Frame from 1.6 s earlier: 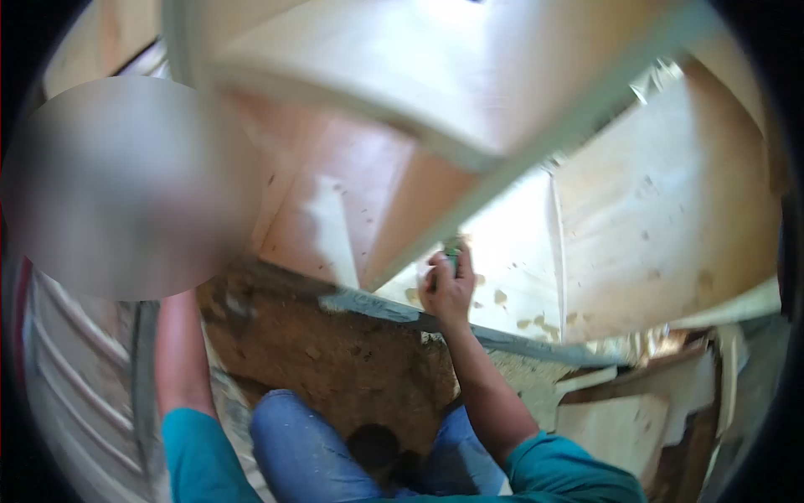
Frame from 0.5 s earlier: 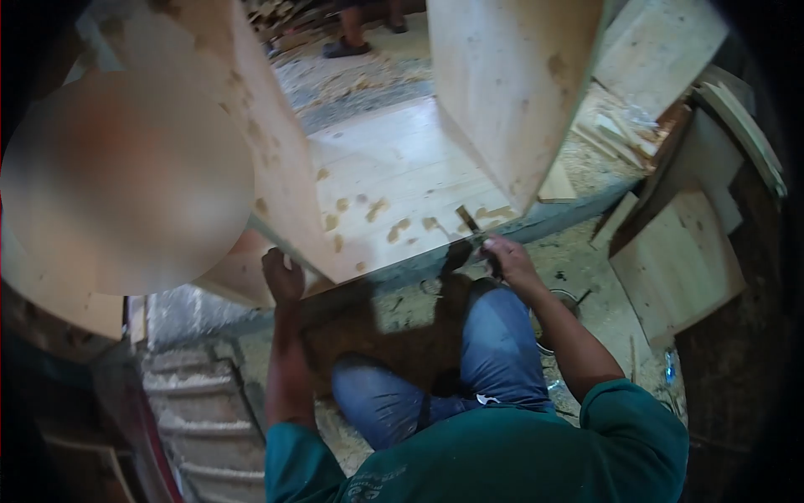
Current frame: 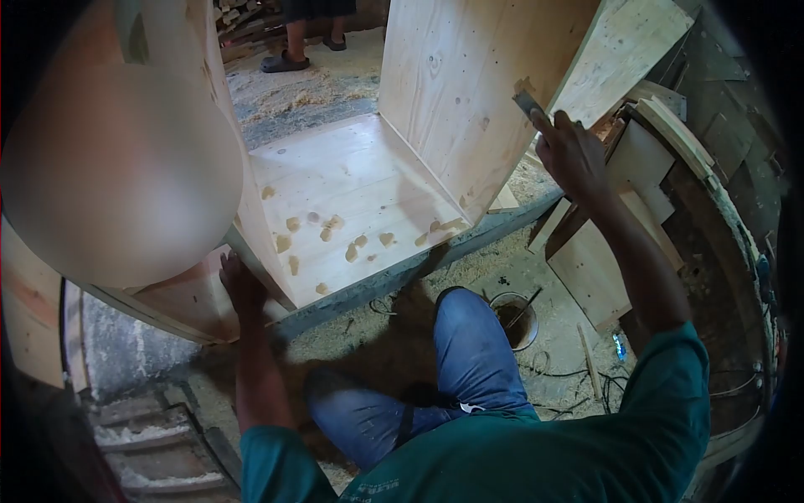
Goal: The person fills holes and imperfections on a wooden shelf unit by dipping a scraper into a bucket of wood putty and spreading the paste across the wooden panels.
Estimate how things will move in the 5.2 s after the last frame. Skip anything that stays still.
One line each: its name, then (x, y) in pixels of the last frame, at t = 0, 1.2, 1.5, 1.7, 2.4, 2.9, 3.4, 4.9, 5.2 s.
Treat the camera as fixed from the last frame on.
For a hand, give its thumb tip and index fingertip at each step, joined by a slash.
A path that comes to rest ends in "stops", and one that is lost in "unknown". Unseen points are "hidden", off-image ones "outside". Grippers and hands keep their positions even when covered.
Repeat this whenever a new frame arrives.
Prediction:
green-handled putty scraper: (536, 116) (565, 217) (558, 318) (538, 330) (506, 314) (506, 313) (494, 320) (499, 167) (493, 94)
right hand: (546, 138)/(539, 116) (565, 211)/(560, 213) (553, 319)/(554, 312) (540, 335)/(540, 329) (505, 326)/(503, 331) (505, 331)/(501, 331) (495, 331)/(494, 332) (499, 177)/(496, 156) (492, 113)/(496, 86)

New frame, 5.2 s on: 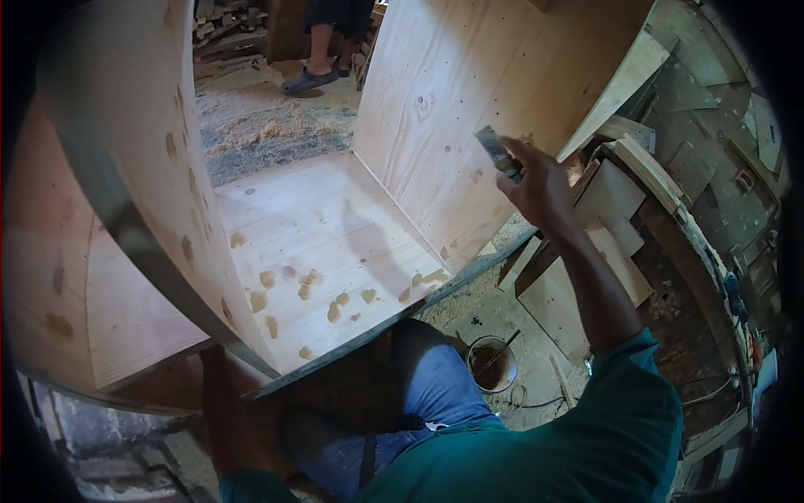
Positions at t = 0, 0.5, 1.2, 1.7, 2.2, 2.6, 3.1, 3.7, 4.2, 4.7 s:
green-handled putty scraper: (501, 157) (468, 258) (501, 180) (505, 73) (502, 64) (518, 53) (573, 100) (562, 108) (529, 43) (527, 51)
right hand: (498, 178)/(504, 148) (462, 256)/(466, 250) (602, 132)/(610, 112) (654, 9)/(667, 11) (655, 12)/(657, 6) stops

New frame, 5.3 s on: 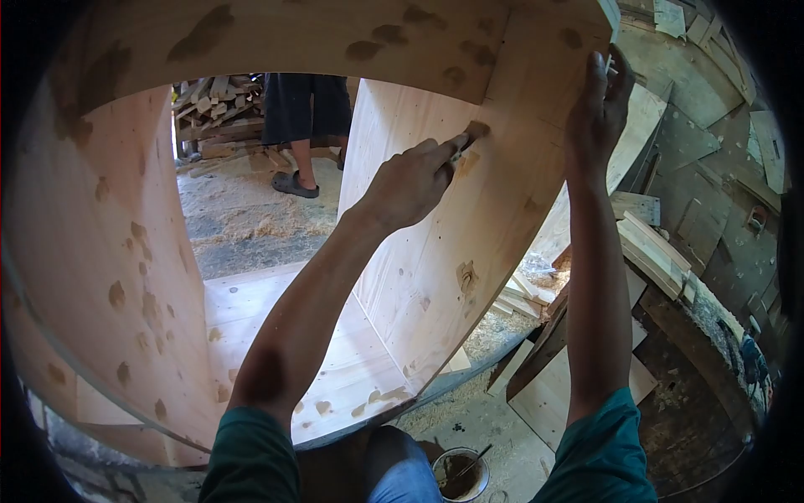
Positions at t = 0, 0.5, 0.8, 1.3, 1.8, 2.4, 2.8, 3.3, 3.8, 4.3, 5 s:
green-handled putty scraper: (460, 145) (415, 135) (418, 147) (408, 191) (446, 278) (542, 41) (526, 43) (511, 32) (508, 37) (507, 37) (444, 202)
left hand: (444, 169)/(454, 140) (411, 151)/(419, 127) (413, 163)/(426, 138) (413, 209)/(411, 178) (444, 321)/(427, 290) (383, 435)/(373, 382) unknown

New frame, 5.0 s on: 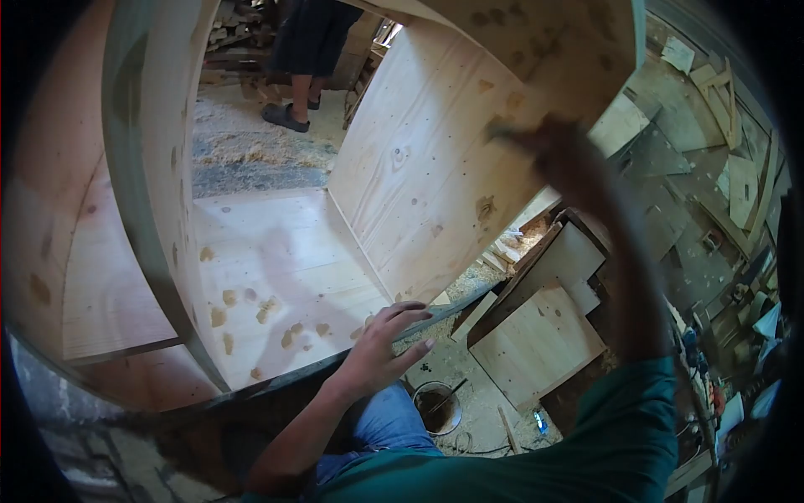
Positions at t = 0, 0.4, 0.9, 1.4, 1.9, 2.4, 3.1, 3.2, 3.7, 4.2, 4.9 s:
green-handled putty scraper: (521, 140) (381, 280) (392, 218) (455, 193) (445, 184) (454, 188) (411, 180) (415, 182) (403, 194) (416, 181) (407, 192)
left hand: (427, 338)/(425, 313) (386, 288)/(403, 283) (398, 231)/(390, 220) (450, 208)/(455, 184) (439, 202)/(446, 180) (444, 205)/(452, 188) (412, 197)/(412, 177) (414, 198)/(414, 176) (404, 212)/(404, 189) (414, 199)/(420, 182) (405, 207)/(411, 190)
right hand: (536, 157)/(503, 130) (401, 299)/(395, 280) (575, 130)/(613, 124) (566, 129)/(602, 128) (566, 129)/(596, 127) (572, 133)/(598, 129) (572, 133)/(597, 127) (571, 133)/(594, 126) (570, 134)/(589, 126) (561, 132)/(583, 123) (571, 134)/(589, 124)

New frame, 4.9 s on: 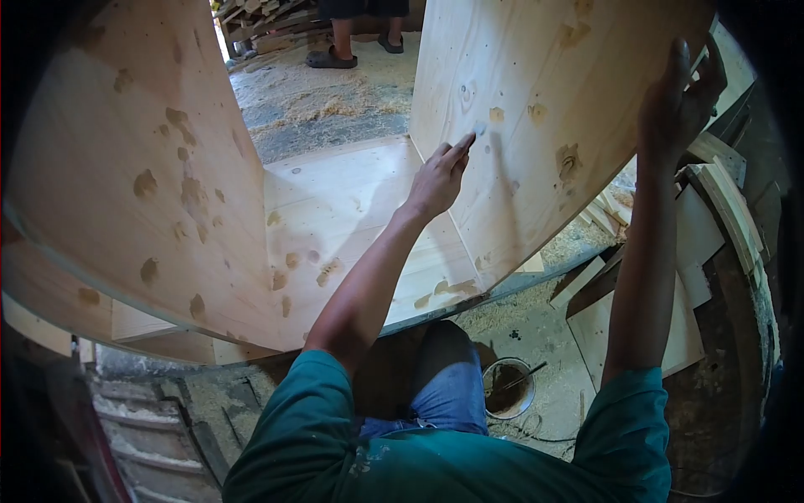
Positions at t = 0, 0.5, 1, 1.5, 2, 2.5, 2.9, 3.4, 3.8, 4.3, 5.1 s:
green-handled putty scraper: (470, 140) (473, 128) (488, 87) (497, 76) (507, 78) (498, 90) (478, 56) (475, 64) (474, 61) (472, 78) (480, 63)
left hand: (468, 159)/(476, 136) (475, 151)/(479, 128) (483, 112)/(488, 85) (494, 105)/(501, 78) (499, 102)/(507, 76) (483, 108)/(495, 80) (479, 72)/(480, 52) (467, 75)/(469, 58) (472, 72)/(477, 57) (465, 88)/(470, 70) (471, 82)/(472, 59)

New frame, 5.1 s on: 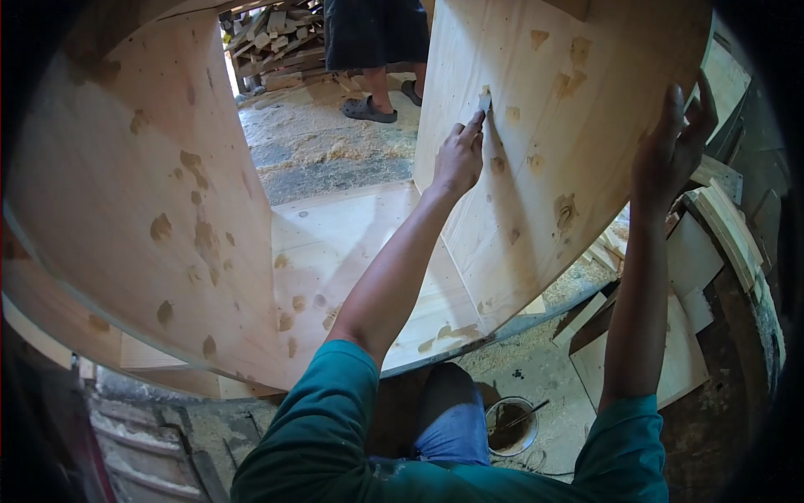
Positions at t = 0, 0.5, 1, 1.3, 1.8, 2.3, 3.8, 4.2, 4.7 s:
green-handled putty scraper: (481, 113) (467, 119) (459, 111) (463, 131) (453, 127) (459, 118) (437, 166) (447, 161) (456, 158)
left hand: (473, 133)/(473, 109) (459, 125)/(467, 108) (453, 128)/(463, 108) (452, 141)/(464, 122) (449, 139)/(456, 122) (455, 131)/(454, 114) (445, 172)/(440, 159) (454, 169)/(451, 154) (461, 177)/(462, 159)

